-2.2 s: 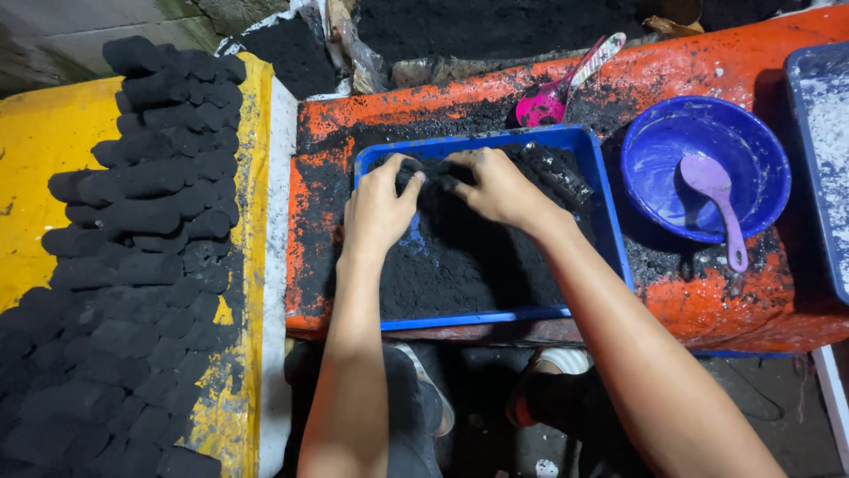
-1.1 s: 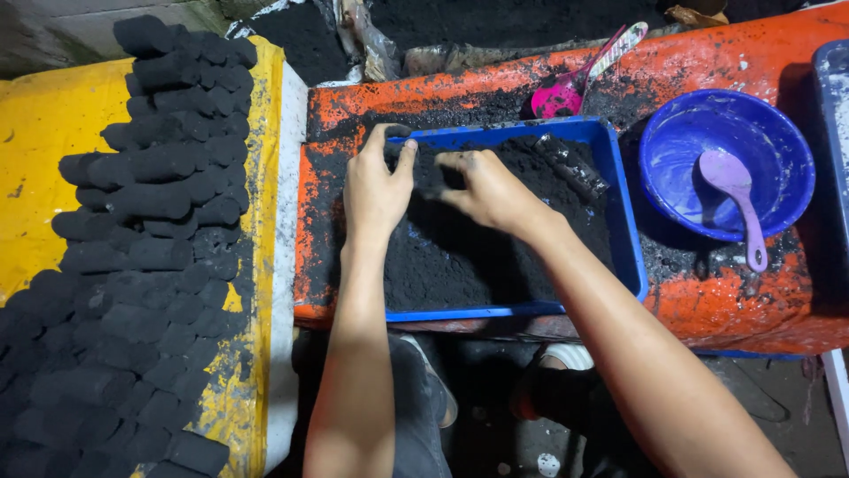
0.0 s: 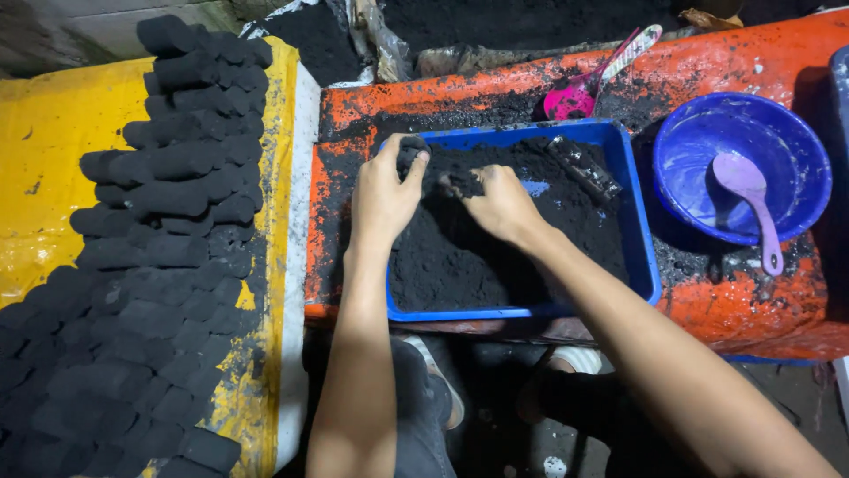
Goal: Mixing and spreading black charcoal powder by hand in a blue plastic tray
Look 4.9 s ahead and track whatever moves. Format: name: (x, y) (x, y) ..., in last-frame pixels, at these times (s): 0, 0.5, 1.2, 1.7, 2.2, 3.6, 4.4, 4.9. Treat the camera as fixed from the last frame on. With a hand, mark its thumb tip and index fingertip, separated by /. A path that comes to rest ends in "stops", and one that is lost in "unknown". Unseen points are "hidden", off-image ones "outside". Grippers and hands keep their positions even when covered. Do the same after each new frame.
left hand: (419, 157)/(421, 146) (422, 160)/(424, 154) (475, 224)/(470, 189) (497, 230)/(506, 202) (470, 179)/(462, 177) (548, 230)/(561, 189) (482, 185)/(480, 184) (463, 175)/(466, 176)
right hand: (467, 200)/(465, 204) (495, 179)/(496, 171) (542, 177)/(540, 171) (568, 187)/(563, 167) (486, 301)/(487, 198) (555, 144)/(556, 150) (546, 181)/(539, 159) (511, 289)/(509, 177)

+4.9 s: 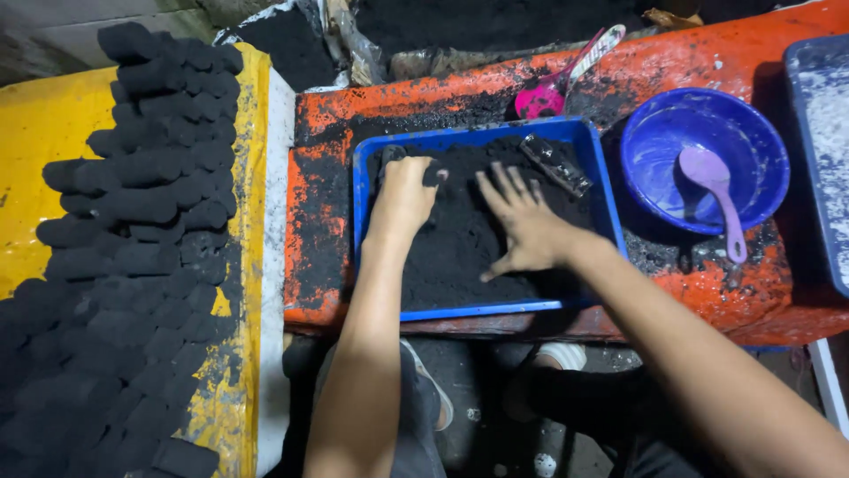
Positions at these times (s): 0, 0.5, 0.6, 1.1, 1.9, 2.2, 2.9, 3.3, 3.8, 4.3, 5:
left hand: (433, 174)/(437, 174) (424, 135)/(421, 159) (422, 134)/(421, 154) (447, 158)/(438, 181) (414, 146)/(410, 151) (413, 144)/(408, 151) (447, 178)/(447, 168) (501, 265)/(483, 190) (445, 190)/(432, 188) (437, 162)/(422, 162) (437, 157)/(420, 160)
right hand: (484, 284)/(479, 174) (475, 185)/(478, 188) (477, 169)/(476, 170) (504, 158)/(507, 154) (419, 294)/(390, 265) (434, 245)/(431, 236) (516, 160)/(522, 130) (520, 163)/(521, 145) (507, 176)/(502, 162) (418, 297)/(391, 271) (403, 305)/(411, 297)

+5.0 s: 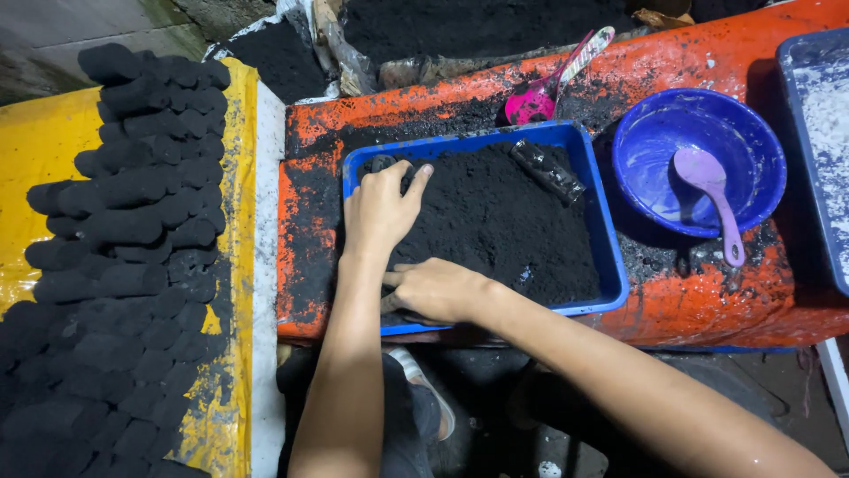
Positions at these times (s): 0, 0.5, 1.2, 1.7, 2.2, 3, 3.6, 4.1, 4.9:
left hand: (423, 167)/(408, 170) (428, 173)/(419, 178) (417, 175)/(410, 177) (420, 173)/(416, 177) (426, 168)/(418, 172) (404, 156)/(401, 164) (424, 180)/(412, 157) stops
right hand: (394, 317)/(403, 308) (397, 299)/(394, 300) (438, 233)/(429, 226) (480, 284)/(476, 185) (458, 269)/(435, 228) (515, 250)/(528, 243) (438, 271)/(437, 179) (455, 249)/(436, 221) (452, 228)/(446, 220)

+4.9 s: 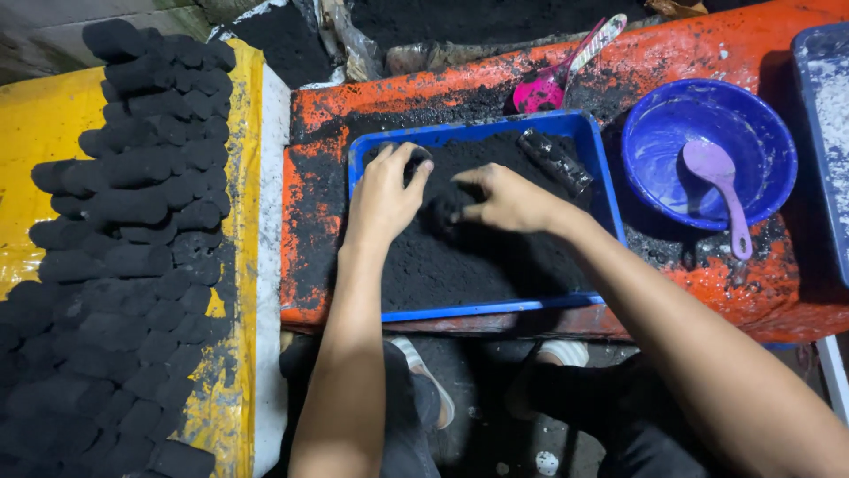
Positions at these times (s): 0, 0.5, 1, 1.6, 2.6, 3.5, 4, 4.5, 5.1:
left hand: (427, 166)/(426, 158) (422, 162)/(423, 151) (421, 160)/(422, 150) (416, 158)/(417, 146) (417, 158)/(419, 147) (425, 160)/(426, 150) (421, 159)/(424, 146) (423, 160)/(424, 145) (557, 243)/(542, 187)
right hand: (458, 215)/(453, 207) (441, 243)/(442, 181) (470, 181)/(468, 171) (478, 174)/(484, 163) (485, 144)/(492, 149) (439, 242)/(433, 238) (513, 264)/(479, 223) (492, 166)/(490, 171) (528, 170)/(525, 142)

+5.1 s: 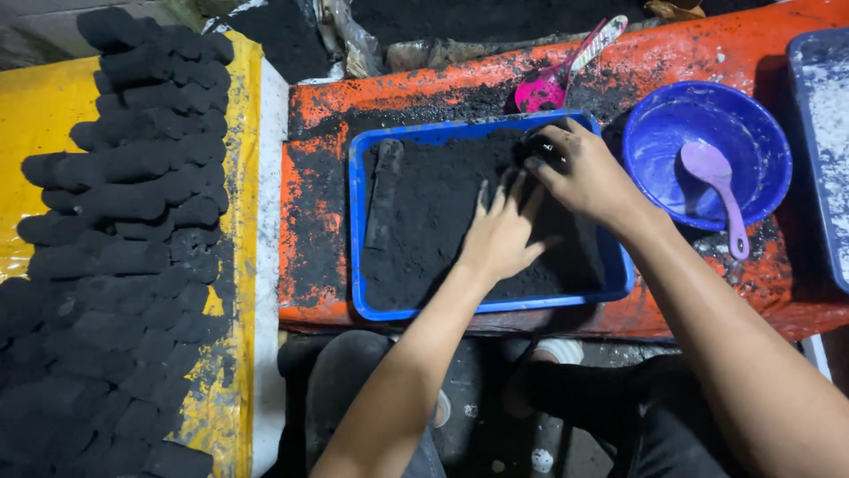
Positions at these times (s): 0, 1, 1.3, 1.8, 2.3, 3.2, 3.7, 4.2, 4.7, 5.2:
left hand: (557, 242)/(542, 186) (497, 192)/(489, 163) (475, 159)/(462, 158) (453, 190)/(442, 175) (469, 169)/(464, 144) (443, 200)/(437, 177) (508, 261)/(493, 196) (472, 222)/(482, 197) (473, 220)/(469, 189) (492, 205)/(446, 175)
right hand: (530, 168)/(527, 140) (496, 235)/(502, 170) (500, 180)/(501, 154) (511, 158)/(510, 147) (451, 250)/(441, 230) (461, 195)/(453, 176) (532, 259)/(521, 200) (510, 219)/(503, 205) (520, 282)/(538, 205) (471, 269)/(503, 168)

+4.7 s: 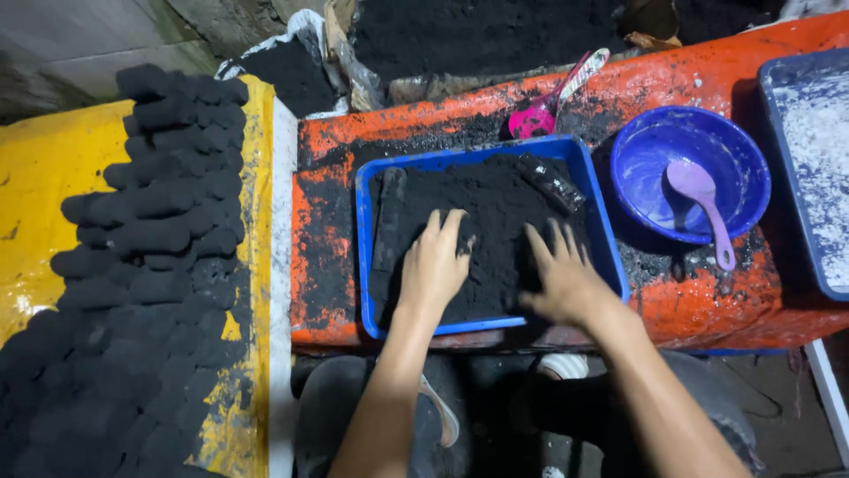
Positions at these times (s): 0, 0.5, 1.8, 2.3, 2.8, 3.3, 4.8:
left hand: (471, 244)/(466, 215) (488, 229)/(444, 203) (451, 193)/(447, 207) (463, 191)/(464, 197) (461, 193)/(454, 188) (459, 204)/(458, 185) (427, 186)/(442, 208)
right hand: (519, 301)/(532, 227) (472, 290)/(497, 194) (505, 180)/(498, 201) (481, 181)/(483, 190) (488, 191)/(492, 189) (501, 204)/(506, 178) (495, 211)/(495, 194)

